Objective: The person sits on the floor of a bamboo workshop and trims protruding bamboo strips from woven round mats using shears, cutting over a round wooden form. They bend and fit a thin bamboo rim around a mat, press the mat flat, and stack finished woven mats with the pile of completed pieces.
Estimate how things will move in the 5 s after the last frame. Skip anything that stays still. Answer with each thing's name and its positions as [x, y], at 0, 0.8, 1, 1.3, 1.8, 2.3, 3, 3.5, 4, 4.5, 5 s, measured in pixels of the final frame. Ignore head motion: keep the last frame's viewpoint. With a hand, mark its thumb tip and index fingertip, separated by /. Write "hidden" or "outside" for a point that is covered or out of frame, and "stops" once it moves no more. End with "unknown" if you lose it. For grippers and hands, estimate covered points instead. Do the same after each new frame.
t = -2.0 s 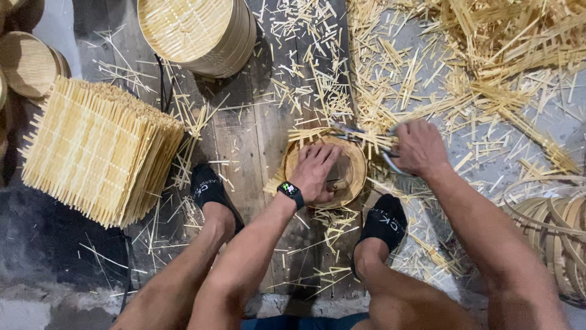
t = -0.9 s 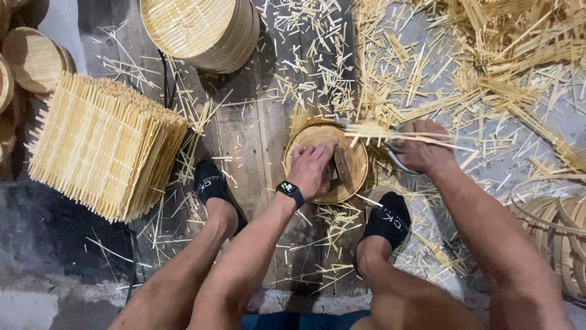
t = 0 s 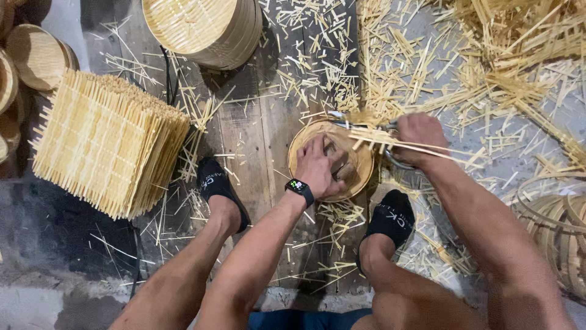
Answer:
large metal shears: [375, 132] [379, 136] [394, 130] [454, 144] [457, 106] [436, 119] stops
round wooden form with block handle: [331, 162] [330, 166] [328, 167] [322, 159] [319, 161] [338, 171] [335, 169] [339, 165] [341, 163] [340, 163] [337, 151]
round woven bamboo tray: [331, 161] [328, 166] [327, 167] [321, 158] [318, 159] [338, 168] [335, 168] [340, 164] [341, 162] [340, 163] [325, 138]
left hand: [341, 186]/[343, 151] [317, 195]/[341, 177] [315, 196]/[340, 178] [340, 170]/[312, 141] [304, 125]/[289, 115] [348, 129]/[342, 124] [302, 152]/[296, 150] [321, 194]/[322, 187] [300, 155]/[297, 155] [308, 143]/[304, 146] [312, 152]/[308, 135]
right hand: [400, 137]/[412, 133] [397, 150]/[416, 142] [409, 143]/[418, 144] [439, 151]/[459, 153] [438, 111]/[458, 114] [366, 150]/[372, 153] [371, 170]/[372, 171] [370, 182]/[367, 186] [375, 164]/[405, 142] [322, 181]/[365, 134] [347, 173]/[365, 130]

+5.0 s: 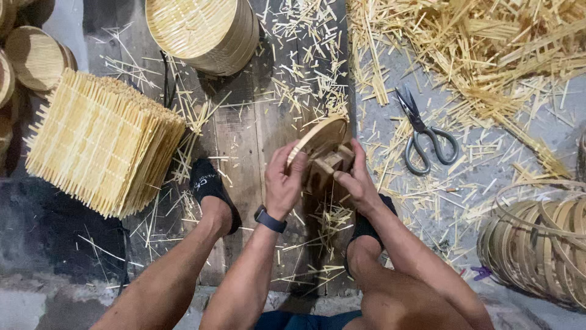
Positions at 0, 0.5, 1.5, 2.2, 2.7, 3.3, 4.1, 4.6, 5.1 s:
round wooden form with block handle: [328, 156] [339, 165] [399, 170] [404, 176] [349, 165] [321, 148] stops
round woven bamboo tray: [316, 142] [308, 153] [293, 99] [193, 11] stops
woven bamboo mat: [89, 143] [89, 143] [89, 143] [89, 143] [89, 143] [94, 138] [92, 139] [106, 139] [176, 100]
left hand: [303, 155]/[300, 139] [276, 140]/[282, 138] [262, 137]/[275, 132] [210, 67]/[216, 58] [311, 141]/[317, 146] [159, 155]/[117, 141] [160, 149]/[154, 147] [174, 165]/[154, 147] [233, 154]/[222, 130]
right hand: [336, 177]/[355, 137] [355, 173]/[354, 141] [423, 184]/[417, 154] [428, 189]/[425, 163] [388, 161]/[362, 151] [381, 173]/[373, 175] [385, 170]/[375, 176] [385, 174]/[376, 177] [397, 157]/[376, 157]

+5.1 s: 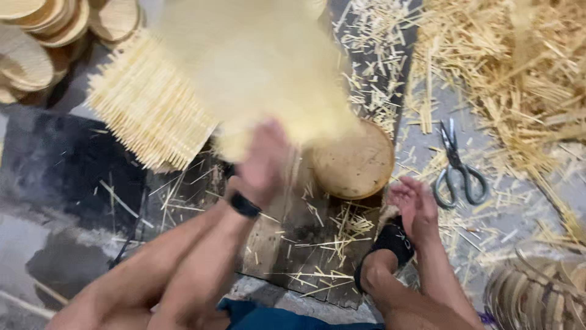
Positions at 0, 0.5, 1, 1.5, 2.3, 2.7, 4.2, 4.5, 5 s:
woven bamboo mat: [261, 73] [352, 160] [338, 154] [355, 157] stops
thin bamboo rim hoop: hidden hidden outside outside [419, 250] [412, 245] [364, 179] [357, 162] [352, 161]
left hand: [277, 140]/[274, 116] [312, 157]/[302, 144] [290, 154]/[283, 143] [272, 130]/[252, 111] [374, 152]/[390, 170] [355, 126]/[367, 169] [314, 122]/[316, 140] [296, 127]/[307, 126] [310, 150]/[306, 147]
right hand: [425, 185]/[403, 181] [389, 178]/[391, 173] [450, 206]/[480, 200] [545, 281]/[552, 278] [394, 180]/[403, 172] [371, 173]/[370, 164] [458, 134]/[436, 159] [416, 152]/[421, 144] [397, 162]/[402, 156]

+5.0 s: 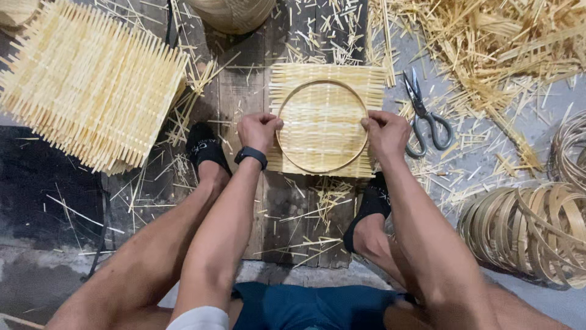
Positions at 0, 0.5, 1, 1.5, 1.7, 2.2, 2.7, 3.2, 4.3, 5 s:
large metal shears: [421, 111] [421, 111] [421, 111] [421, 111] [421, 111] [421, 111] [421, 111] [421, 111] [400, 160] [366, 130]
woven bamboo mat: [325, 119] [325, 119] [325, 119] [325, 119] [335, 117] [335, 116] [325, 130] [330, 113] [323, 132] [324, 134]
thin bamboo rim hoop: [322, 126] [321, 123] [323, 125] [325, 129] [329, 130] [328, 130] [324, 141] [328, 111] [319, 138] [321, 139]
left hand: [278, 123]/[273, 119] [278, 117]/[273, 116] [282, 120]/[277, 120] [315, 92]/[314, 76] [321, 89]/[324, 85] [323, 84]/[323, 81] [321, 89]/[310, 106] [326, 102]/[315, 78] [343, 151]/[324, 105] [347, 149]/[323, 113]
right hand: [366, 121]/[370, 114] [365, 117]/[369, 111] [366, 121]/[371, 116] [313, 166]/[325, 128] [296, 177]/[301, 137] [298, 173]/[299, 140] [342, 96]/[338, 100] [462, 103]/[474, 93] [391, 172]/[409, 170] [377, 144]/[394, 137]

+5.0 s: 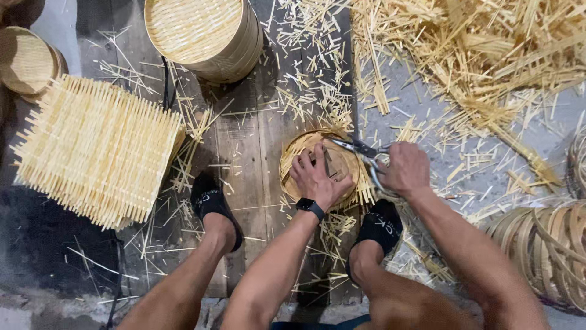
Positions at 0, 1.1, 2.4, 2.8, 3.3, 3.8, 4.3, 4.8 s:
large metal shears: [368, 153] [385, 188] [370, 153] [369, 151] [371, 152] [361, 150] [369, 156] [377, 155]
round wooden form with block handle: [321, 171] [319, 171] [319, 176] [322, 178] [322, 179] stops
left hand: [349, 177]/[320, 145] [347, 180]/[320, 142] [345, 193]/[330, 148] [344, 172]/[318, 150] [347, 189]/[337, 151] [337, 206]/[344, 172] [347, 182]/[319, 150] [344, 204]/[344, 160]
right hand: [380, 168]/[397, 160] [379, 196]/[396, 197] [384, 160]/[390, 150] [384, 159]/[394, 151] [383, 158]/[393, 145] [372, 162]/[388, 142] [384, 165]/[393, 145] [394, 161]/[402, 153]

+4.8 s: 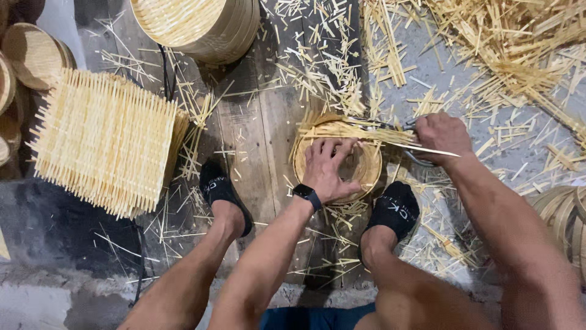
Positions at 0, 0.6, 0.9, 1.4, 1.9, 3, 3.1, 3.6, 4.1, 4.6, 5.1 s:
large metal shears: [394, 132] [386, 129] [396, 129] [373, 128] [371, 131] [472, 113] [457, 119] [447, 116] stops
round wooden form with block handle: [338, 162] [339, 162] [337, 161] [337, 166] [332, 169] [331, 156] [331, 156] [340, 164] [339, 161] [346, 151] [344, 151]
woven bamboo mat: [337, 160] [338, 160] [337, 159] [336, 165] [331, 168] [332, 155] [332, 155] [341, 164] [340, 160] [348, 151] [344, 151]
thin bamboo rim hoop: [337, 160] [338, 160] [337, 159] [336, 165] [331, 168] [332, 155] [332, 155] [341, 164] [340, 160] [348, 151] [344, 151]
left hand: [357, 186]/[355, 140] [348, 172]/[337, 130] [336, 172]/[348, 134] [332, 180]/[359, 155] [330, 184]/[365, 166] [311, 118]/[299, 110] [313, 109]/[308, 116] [347, 121]/[340, 117] [303, 147]/[301, 144] [302, 164]/[310, 162] [333, 183]/[336, 179]
right hand: [413, 137]/[422, 128] [406, 130]/[415, 120] [420, 125]/[423, 121] [401, 133]/[408, 118] [394, 139]/[403, 120] [461, 132]/[479, 134] [444, 144]/[477, 133] [374, 141]/[379, 145] [376, 170]/[378, 167] [380, 169]/[383, 152] [375, 170]/[371, 175]

